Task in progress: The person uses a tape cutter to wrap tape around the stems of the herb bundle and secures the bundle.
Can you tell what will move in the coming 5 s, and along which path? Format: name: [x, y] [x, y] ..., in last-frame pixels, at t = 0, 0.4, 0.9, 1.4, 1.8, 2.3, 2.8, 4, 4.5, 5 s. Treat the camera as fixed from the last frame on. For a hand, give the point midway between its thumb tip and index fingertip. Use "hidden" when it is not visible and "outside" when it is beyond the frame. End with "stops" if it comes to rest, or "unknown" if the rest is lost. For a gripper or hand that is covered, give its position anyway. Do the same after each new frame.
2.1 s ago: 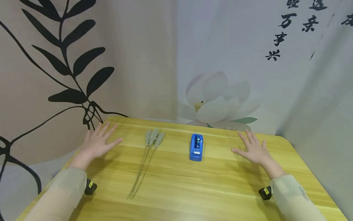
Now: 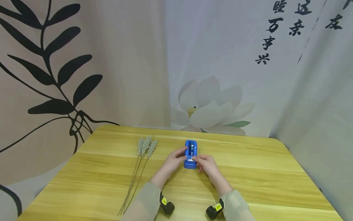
clear tape strip: hidden hidden hidden hidden hidden [192, 155] [192, 156] [191, 159] [191, 161] [191, 163]
right hand: [189, 158] [189, 157] [188, 157] [188, 156] [188, 156] [189, 156] [189, 157] [188, 164] [188, 165] [188, 168]

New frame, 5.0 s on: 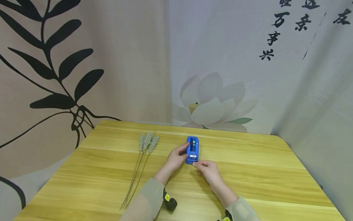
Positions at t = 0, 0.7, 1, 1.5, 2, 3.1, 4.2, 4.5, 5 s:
clear tape strip: [193, 159] [193, 163] [193, 163] [193, 165] [193, 167] [193, 169] stops
right hand: [190, 164] [190, 169] [190, 170] [190, 171] [190, 175] [190, 180] stops

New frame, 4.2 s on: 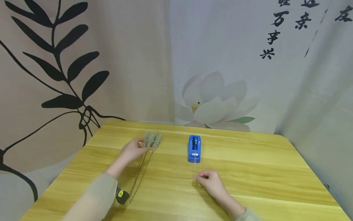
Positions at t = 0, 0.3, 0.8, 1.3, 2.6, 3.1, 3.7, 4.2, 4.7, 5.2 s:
dried herb bundle: [145, 158] [145, 158] [146, 159] [147, 158] [143, 154] [145, 157] [147, 145] [150, 157] [164, 180] [180, 178]
clear tape strip: [195, 168] [194, 168] [194, 168] [194, 168] [194, 168] [194, 168] [195, 165] [197, 162] [198, 157] [198, 155]
left hand: [145, 144] [140, 153] [143, 161] [142, 167] [138, 163] [136, 163] [136, 153] [137, 162] [149, 177] [164, 178]
right hand: [191, 178] [191, 178] [192, 178] [192, 178] [191, 177] [191, 177] [194, 173] [196, 166] [198, 160] [198, 154]

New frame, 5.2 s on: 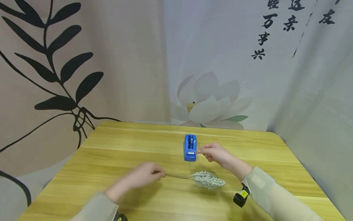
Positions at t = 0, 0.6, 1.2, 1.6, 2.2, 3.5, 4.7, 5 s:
dried herb bundle: [176, 176] [194, 165] [198, 164] [200, 165] [203, 168] stops
clear tape strip: [194, 153] [193, 154] [191, 160] stops
left hand: [161, 177] [180, 168] [183, 167] [184, 168] [186, 171] stops
right hand: [194, 153] [192, 155] [188, 166] [189, 170] stops

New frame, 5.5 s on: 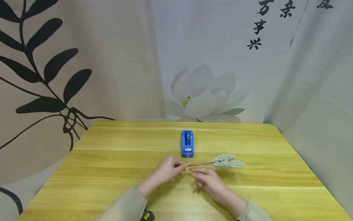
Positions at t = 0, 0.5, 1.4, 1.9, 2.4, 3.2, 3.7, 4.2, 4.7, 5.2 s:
right hand: [188, 172] [195, 155] [192, 171] [191, 168] [190, 166] [190, 165] [191, 164] [190, 164] stops

